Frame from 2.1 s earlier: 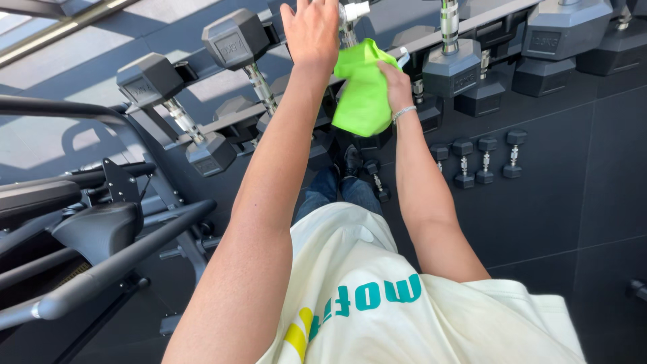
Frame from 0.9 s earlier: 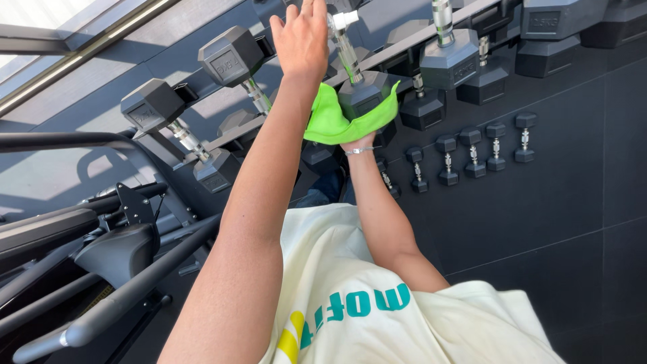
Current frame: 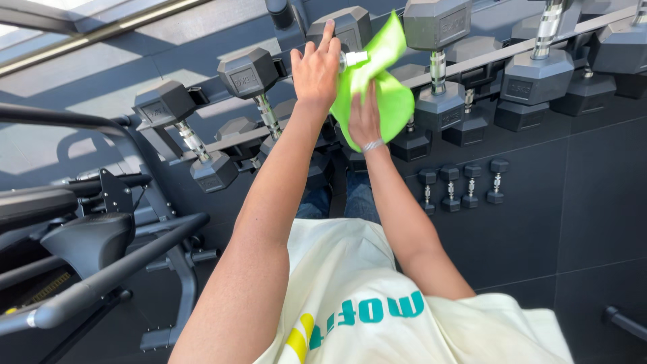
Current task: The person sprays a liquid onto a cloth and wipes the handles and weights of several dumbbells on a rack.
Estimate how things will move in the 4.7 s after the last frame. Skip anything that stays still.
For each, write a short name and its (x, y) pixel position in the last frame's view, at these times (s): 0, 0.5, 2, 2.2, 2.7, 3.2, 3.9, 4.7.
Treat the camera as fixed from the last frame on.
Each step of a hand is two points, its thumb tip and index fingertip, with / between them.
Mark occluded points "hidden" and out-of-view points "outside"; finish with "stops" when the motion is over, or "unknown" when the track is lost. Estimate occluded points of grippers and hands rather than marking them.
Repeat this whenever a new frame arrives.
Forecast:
green cloth: (378, 86) (352, 102) (379, 121) (409, 168) (394, 164) (399, 200) (397, 180) (483, 231)
small clear spray bottle: (346, 61) (348, 66) (346, 82) (366, 176) (355, 190) (386, 235) (392, 215) (424, 188)
black hex dumbbell with chrome handle: (438, 69) (438, 69) (438, 69) (438, 69) (438, 69) (412, 85) (331, 188) (331, 188)
left hand: (324, 65)/(329, 51) (330, 76)/(333, 60) (352, 92)/(340, 76) (382, 193)/(380, 166) (374, 201)/(364, 194) (404, 230)/(396, 233) (410, 214)/(396, 210) (449, 212)/(434, 181)
right hand: (355, 96)/(364, 76) (339, 80)/(335, 72) (365, 131)/(365, 113) (396, 177)/(389, 168) (428, 118)/(443, 101) (386, 81)/(395, 83) (391, 85)/(404, 66) (477, 224)/(447, 188)

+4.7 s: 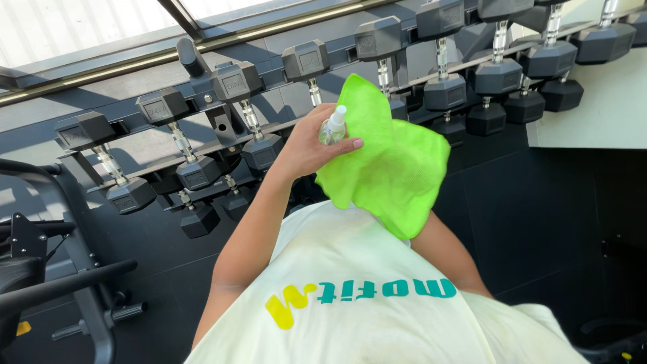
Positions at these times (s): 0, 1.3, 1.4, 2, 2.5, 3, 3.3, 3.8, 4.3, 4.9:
green cloth: (386, 162) (379, 117) (381, 116) (382, 106) (242, 91) (258, 105) (266, 108) (258, 110) (284, 101) (279, 87)
small clear spray bottle: (334, 126) (228, 108) (228, 110) (220, 80) (275, 180) (299, 182) (303, 186) (299, 188) (211, 126) (217, 122)
left hand: (355, 141)/(341, 124) (237, 93)/(227, 113) (234, 93)/(225, 114) (226, 66)/(212, 92) (286, 162)/(275, 178) (315, 180)/(295, 185) (317, 183)/(296, 187) (312, 185)/(290, 188) (219, 144)/(196, 122) (225, 145)/(199, 115)
right hand: (381, 158)/(355, 138) (384, 89)/(355, 75) (384, 85)/(356, 72) (387, 74)/(361, 61) (242, 99)/(230, 81) (244, 101)/(240, 91) (245, 100)/(245, 101) (243, 110)/(253, 99) (265, 112)/(277, 84) (263, 84)/(272, 64)

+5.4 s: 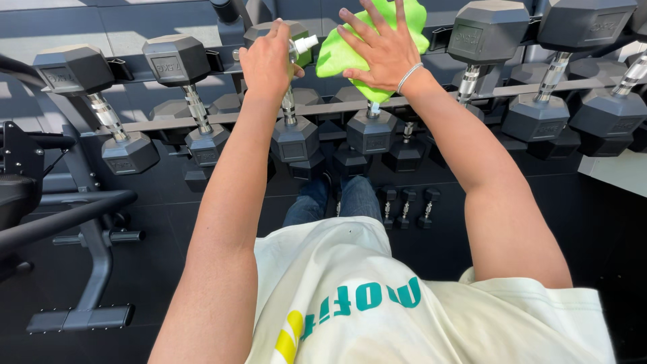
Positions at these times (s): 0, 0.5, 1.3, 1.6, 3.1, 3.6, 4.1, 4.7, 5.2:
green cloth: (369, 49) (362, 53) (376, 50) (367, 37) (360, 45) (383, 31) (366, 32) (383, 35) (381, 54)
small clear spray bottle: (296, 48) (290, 51) (292, 51) (295, 45) (302, 36) (299, 34) (296, 36) (293, 38) (307, 41)
left hand: (296, 79)/(282, 35) (295, 77)/(279, 31) (293, 73)/(274, 25) (291, 70)/(276, 25) (303, 64)/(289, 23) (300, 61)/(284, 15) (301, 64)/(284, 27) (299, 68)/(281, 31) (308, 64)/(294, 21)
right hand: (349, 79)/(346, 34) (375, 79)/(361, 54) (345, 66)/(343, 36) (364, 13)/(358, 15) (364, 30)/(378, 12) (357, 42)/(361, 15) (372, 7)/(385, 15) (415, 26)/(390, 33) (411, 54)/(391, 44)

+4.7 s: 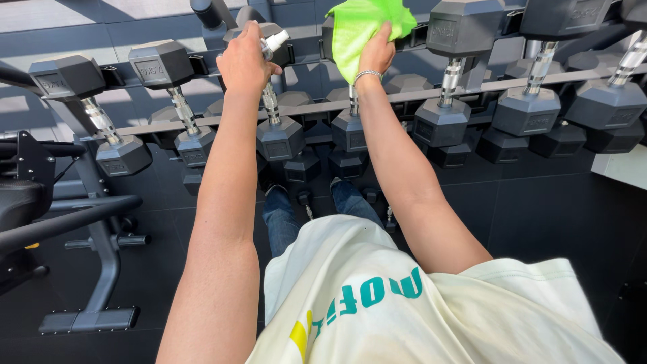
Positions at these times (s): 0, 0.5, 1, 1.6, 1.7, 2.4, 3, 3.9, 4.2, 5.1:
green cloth: (364, 32) (361, 51) (369, 53) (358, 49) (355, 50) (374, 53) (367, 76) (413, 114) (423, 151) (487, 258)
small clear spray bottle: (269, 44) (283, 46) (293, 32) (292, 35) (292, 34) (292, 41) (275, 56) (398, 197) (327, 185) (343, 143)
left hand: (279, 73)/(256, 39) (287, 69)/(268, 29) (296, 60)/(281, 21) (294, 61)/(281, 18) (295, 61)/(281, 17) (293, 66)/(278, 28) (281, 84)/(261, 43) (383, 184)/(392, 181) (351, 195)/(341, 188) (355, 133)/(341, 147)
right hand: (393, 20)/(372, 29) (388, 48)/(372, 40) (361, 52)/(370, 52) (383, 66)/(380, 48) (385, 69)/(381, 47) (376, 40)/(393, 62) (403, 50)/(364, 50) (412, 129)/(378, 106) (454, 129)/(414, 104) (538, 239)/(507, 206)

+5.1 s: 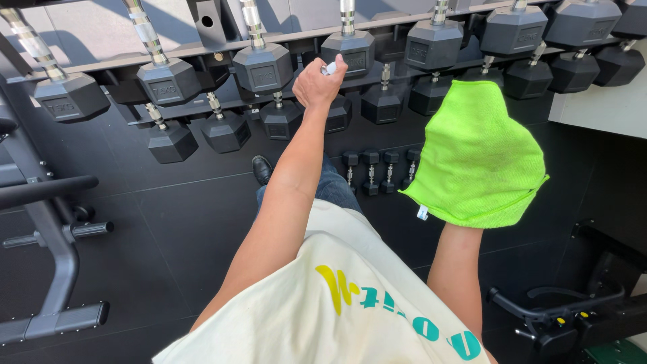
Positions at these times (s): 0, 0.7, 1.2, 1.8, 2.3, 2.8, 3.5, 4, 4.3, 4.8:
green cloth: (477, 162) (478, 167) (343, 106) (364, 95) (348, 95) (356, 72) (348, 57) (339, 70) (338, 67) (344, 74)
small clear spray bottle: (329, 70) (360, 111) (308, 94) (294, 90) (286, 87) (284, 87) (285, 83) (282, 86) (281, 80) (279, 91)
left hand: (341, 57)/(326, 76) (339, 86)/(360, 101) (315, 72)/(306, 107) (294, 109)/(282, 69) (284, 108)/(273, 72) (283, 108)/(271, 71) (283, 109)/(271, 73) (284, 104)/(272, 73) (282, 105)/(266, 68) (280, 108)/(265, 72)
right hand: (525, 136)/(499, 105) (515, 139)/(496, 113) (362, 88)/(353, 73) (383, 89)/(372, 76) (373, 89)/(360, 76) (345, 70)/(378, 66) (355, 55)/(386, 59) (314, 76)/(353, 82) (332, 67)/(367, 69) (368, 47)/(390, 47)

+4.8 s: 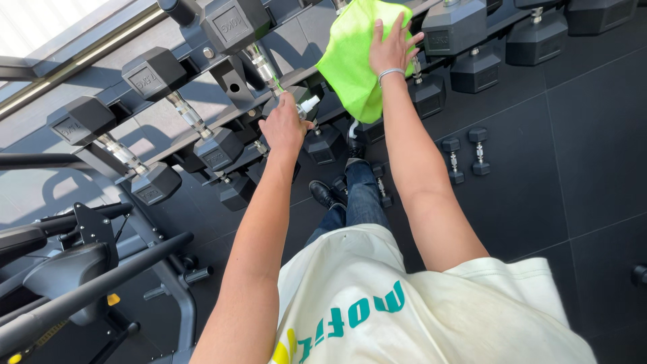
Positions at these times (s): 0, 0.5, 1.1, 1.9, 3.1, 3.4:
green cloth: (364, 59) (355, 67) (356, 67) (346, 78) (360, 40) (351, 38)
small clear spray bottle: (304, 108) (299, 106) (287, 107) (287, 104) (290, 100) (296, 99)
left hand: (311, 124)/(286, 96) (306, 125)/(280, 92) (295, 125)/(271, 97) (296, 118)/(272, 93) (294, 119)/(274, 96) (299, 117)/(280, 92)
right hand: (380, 20)/(405, 6) (350, 48)/(366, 38) (381, 64)/(367, 51) (366, 73)/(351, 59) (373, 23)/(371, 32) (331, 55)/(368, 29)

